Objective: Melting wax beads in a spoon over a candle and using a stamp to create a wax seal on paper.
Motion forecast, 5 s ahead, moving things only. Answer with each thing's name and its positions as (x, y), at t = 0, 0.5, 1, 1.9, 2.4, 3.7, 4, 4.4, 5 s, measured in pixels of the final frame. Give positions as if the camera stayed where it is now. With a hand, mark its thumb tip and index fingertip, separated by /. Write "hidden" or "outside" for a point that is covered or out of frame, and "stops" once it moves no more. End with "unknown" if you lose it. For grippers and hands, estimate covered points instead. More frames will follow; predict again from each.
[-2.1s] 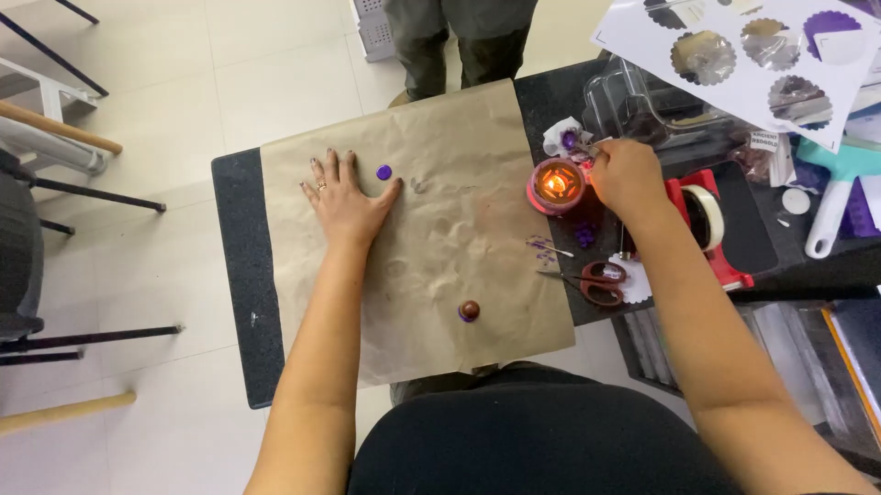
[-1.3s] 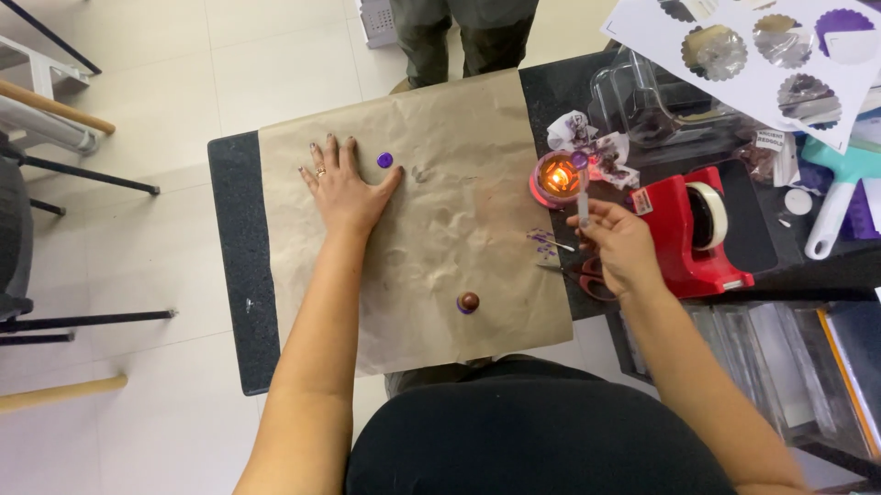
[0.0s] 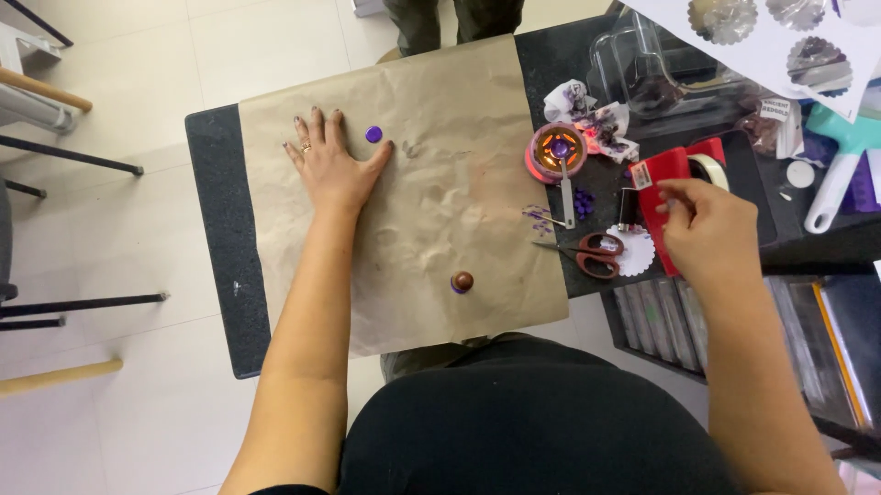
small purple wax bead: hidden hidden (587, 195) (556, 149) (559, 147) hidden hidden hidden hidden
right hand: (684, 206)/(659, 188) (595, 212)/(585, 191) (600, 204)/(594, 193) (563, 147)/(561, 144) (595, 188)/(581, 190) (566, 145)/(564, 143) (583, 134)/(579, 139) (590, 149)/(569, 148) (583, 153)/(558, 152)

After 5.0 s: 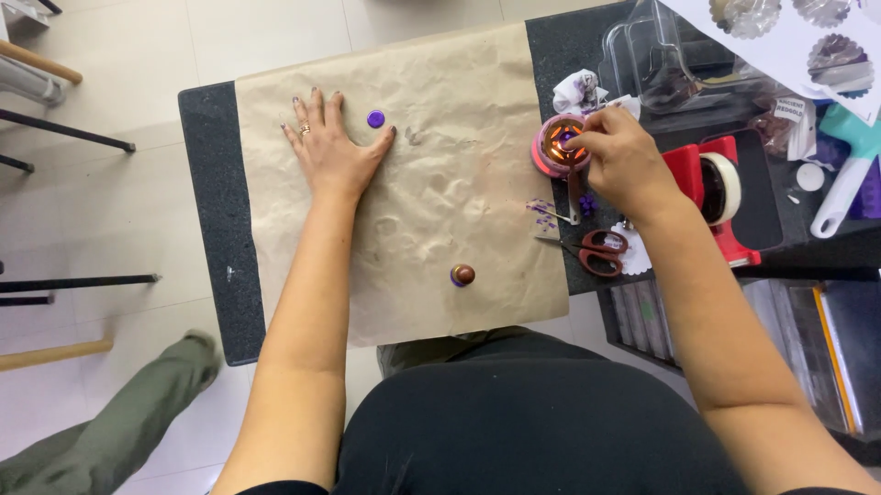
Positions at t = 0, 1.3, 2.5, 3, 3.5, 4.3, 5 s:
brass seal stamp with wooden handle: (464, 274) (464, 274) (476, 266) (481, 260) (486, 258) (475, 229) (435, 229)
round purple wax seal: (458, 278) (458, 278) (458, 278) (458, 278) (459, 274) (444, 241) (408, 228)
left hand: (392, 129)/(341, 95) (376, 122)/(333, 91) (451, 289)/(455, 245) (452, 287)/(455, 244) (453, 286)/(456, 241) (453, 269)/(434, 229) (402, 229)/(415, 224)
right hand: (593, 147)/(567, 145) (524, 242)/(506, 232) (474, 276)/(461, 266) (474, 269)/(465, 256) (480, 263)/(472, 254) (465, 237)/(468, 220) (427, 234)/(429, 223)

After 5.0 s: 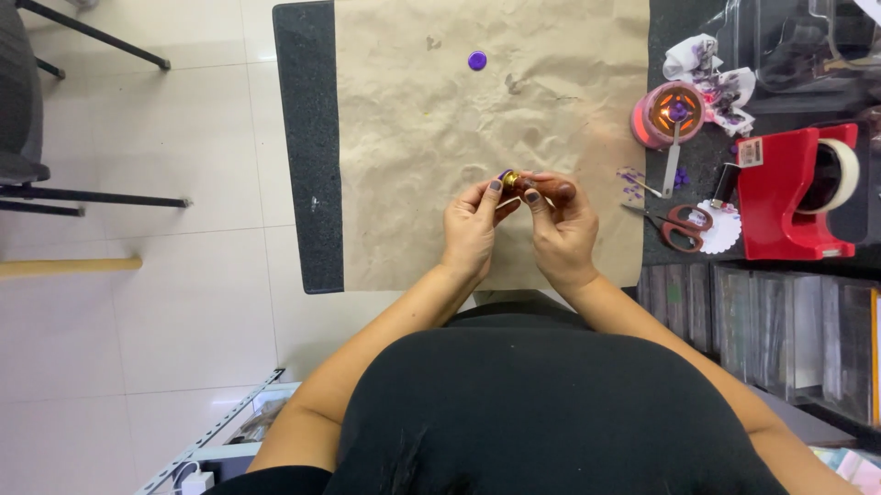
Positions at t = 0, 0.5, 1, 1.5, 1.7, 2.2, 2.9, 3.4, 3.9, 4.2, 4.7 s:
brass seal stamp with wooden handle: (538, 184) (550, 180) (580, 129) (551, 49) (518, 19) (482, 28) (477, 35) stops
round purple wax seal: (504, 180) (495, 183) (398, 121) (308, 68) stops
left hand: (499, 181)/(511, 177) (482, 182)/(494, 181) (393, 117)/(395, 110) (304, 59)/(297, 40) (427, 79)/(407, 47) (488, 90)/(439, 34) (489, 94)/(441, 34) stops
right hand: (531, 188)/(535, 176) (544, 179)/(544, 169) (582, 122)/(576, 129) (547, 47)/(550, 48) (512, 24)/(518, 14) (487, 34)/(489, 19) (483, 41)/(486, 27) stops

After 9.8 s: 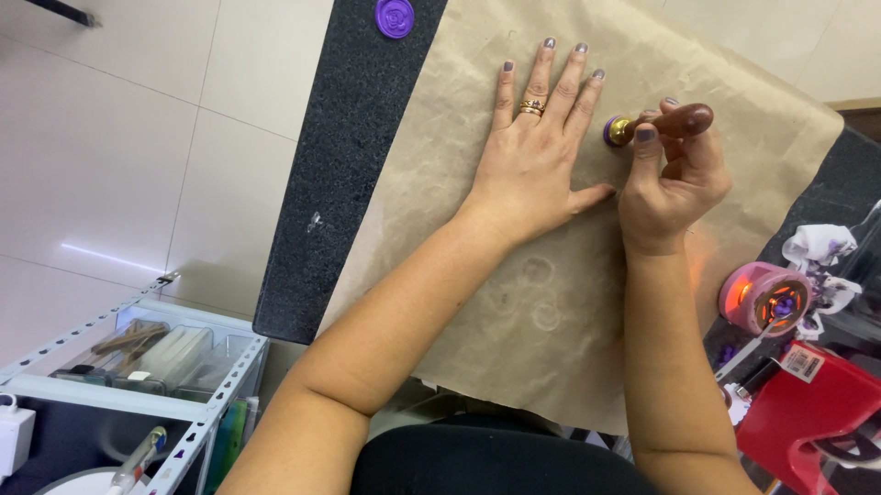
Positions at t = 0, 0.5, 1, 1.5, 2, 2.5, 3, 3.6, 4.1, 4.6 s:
left hand: (612, 191)/(600, 73) (613, 192)/(599, 73) (611, 189)/(601, 72) (613, 190)/(601, 74) (611, 191)/(599, 73) (613, 189)/(602, 72) (617, 189)/(600, 83) (624, 188)/(615, 84) (621, 185)/(616, 77) (630, 180)/(622, 74)
right hand: (652, 125)/(665, 112) (651, 125)/(661, 114) (650, 126)/(667, 110) (650, 125)/(666, 109) (649, 125)/(664, 108) (656, 147)/(688, 97) (757, 143)/(731, 99) (781, 148)/(747, 99) (789, 140)/(751, 94) (785, 129)/(748, 92)

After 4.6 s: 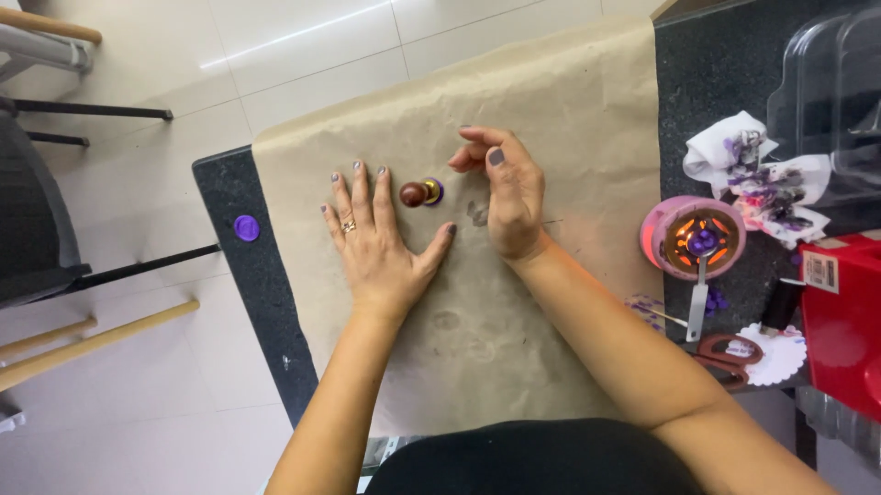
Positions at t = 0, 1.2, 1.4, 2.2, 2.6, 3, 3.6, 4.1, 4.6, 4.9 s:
left hand: (455, 229)/(384, 172) (407, 427)/(355, 361) (412, 419)/(360, 352) (408, 405)/(355, 346) (405, 410)/(357, 351) (405, 391)/(357, 340) (411, 386)/(363, 337) (402, 382)/(357, 342) stops
right hand: (498, 148)/(464, 131) (464, 399)/(476, 339) (465, 392)/(477, 330) (462, 375)/(472, 312) (478, 388)/(482, 333) (506, 416)/(503, 373) (593, 432)/(595, 421) (573, 432)/(564, 403) (575, 424)/(573, 403) (576, 421)/(575, 403)

